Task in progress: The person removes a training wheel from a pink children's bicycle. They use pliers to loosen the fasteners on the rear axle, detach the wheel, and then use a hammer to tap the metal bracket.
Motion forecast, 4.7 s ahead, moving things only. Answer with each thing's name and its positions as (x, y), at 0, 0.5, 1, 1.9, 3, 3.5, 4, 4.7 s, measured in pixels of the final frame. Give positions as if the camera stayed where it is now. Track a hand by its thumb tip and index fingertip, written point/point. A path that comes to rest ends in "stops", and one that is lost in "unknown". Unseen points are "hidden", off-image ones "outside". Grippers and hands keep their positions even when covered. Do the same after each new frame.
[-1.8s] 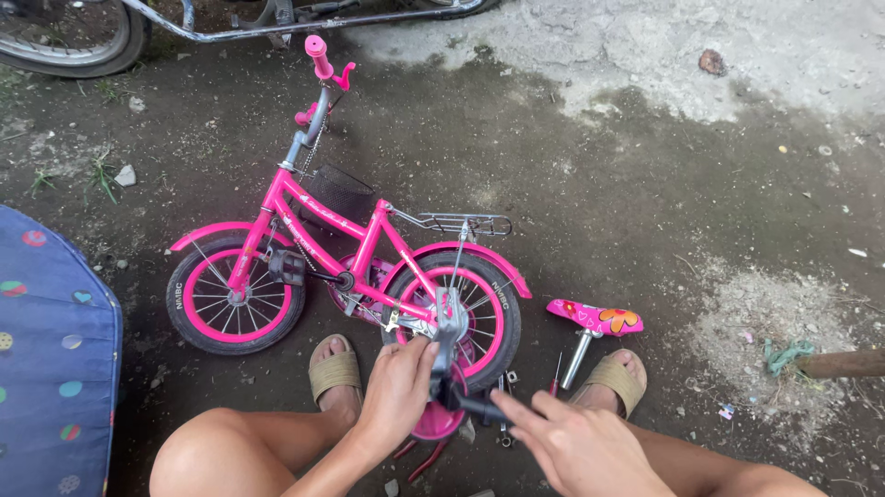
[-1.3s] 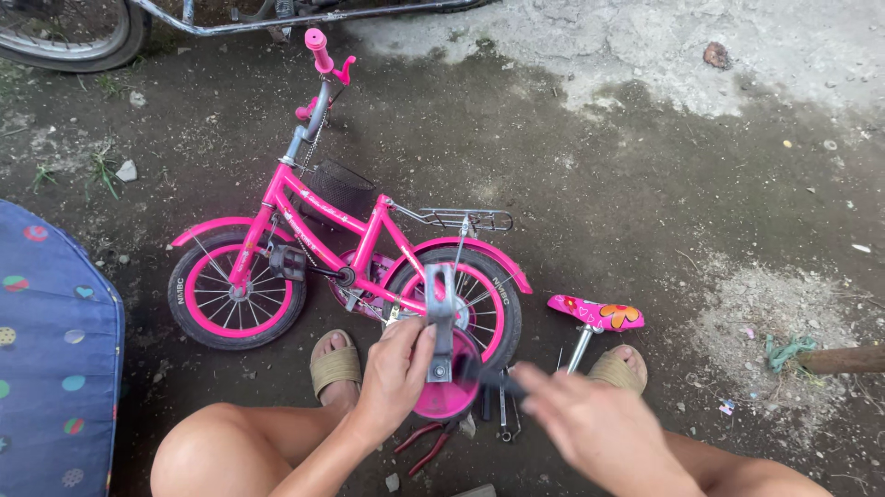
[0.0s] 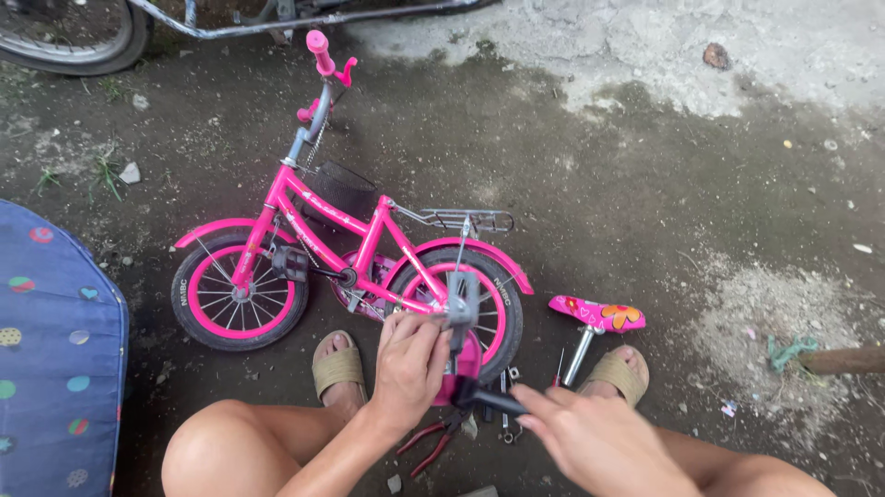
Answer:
pink training wheel with metal bracket: (455, 359) (439, 364) (444, 406) (435, 378) (462, 385) (467, 412) (428, 350) (420, 340)
small black hammer: (496, 400) (509, 363) (538, 324) (517, 356) (518, 337) (515, 351) (501, 351) (502, 342)
left hand: (446, 332)/(443, 326) (433, 309)/(449, 323) (459, 349)/(461, 365) (442, 335)/(444, 337) (450, 334)/(458, 338) (410, 317)/(455, 347) (386, 305)/(417, 311) (361, 301)/(395, 299)
right hand: (527, 420)/(517, 383) (550, 387)/(546, 347) (555, 354)/(560, 323) (558, 359)/(559, 329) (501, 375)/(510, 362) (510, 380)/(507, 372) (518, 382)/(497, 330) (516, 368)/(501, 324)

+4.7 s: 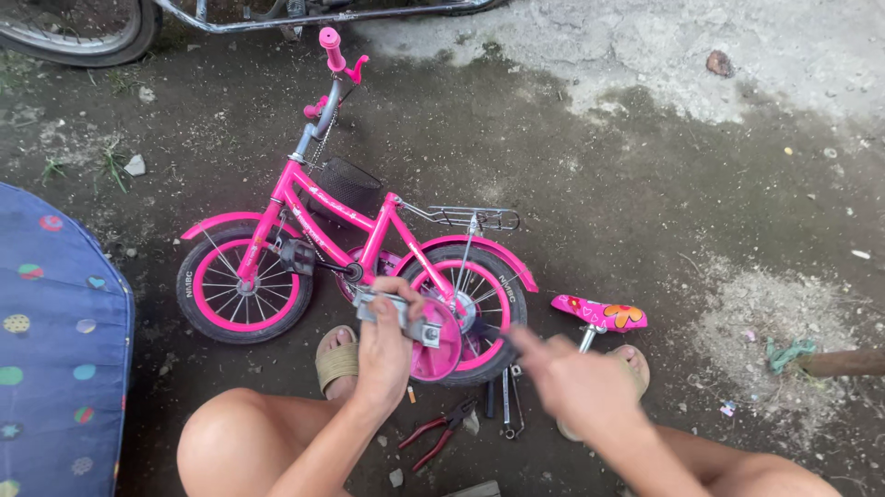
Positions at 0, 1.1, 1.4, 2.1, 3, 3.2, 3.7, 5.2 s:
pink training wheel with metal bracket: (427, 335) (441, 383) (453, 390) (456, 388) (426, 362) (419, 379) (399, 374) (412, 371)
small black hammer: (509, 338) (569, 309) (568, 348) hidden (529, 372) (529, 372) (529, 372) (541, 343)
left hand: (369, 296)/(402, 293) (355, 295)/(387, 313) (354, 295)/(395, 315) (355, 292)/(396, 310) (390, 291)/(398, 300) (374, 307)/(381, 315) (343, 305)/(350, 321) (388, 319)/(392, 313)
right hand: (523, 365)/(508, 321) (581, 329)/(591, 324) (588, 367)/(587, 350) (542, 341)/(536, 334) outside/(493, 409) outside/(508, 427) (564, 437)/(538, 414) (511, 367)/(513, 352)

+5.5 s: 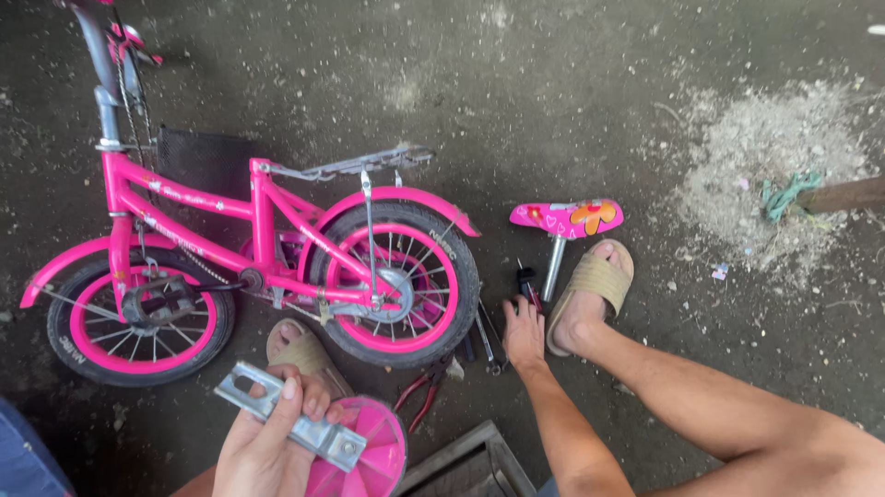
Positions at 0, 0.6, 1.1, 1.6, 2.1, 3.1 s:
pink training wheel with metal bracket: (346, 447) (348, 461) (346, 457) (371, 464) (344, 421) (346, 470)
small black hammer: (526, 295) (516, 319) stops
silver wrench: (485, 335) (475, 336) (520, 308) (467, 391) (490, 291) (474, 386)
left hand: (290, 385)/(297, 380) (294, 391)/(302, 389) (288, 378)/(304, 376) (276, 426)/(303, 413) (296, 406)/(315, 348) (352, 460)/(330, 384)
right hand: (507, 323)/(504, 304) (470, 331)/(480, 321) (525, 297)/(522, 299) (434, 401)/(421, 377) (476, 362)/(463, 349) (463, 446)/(481, 438)

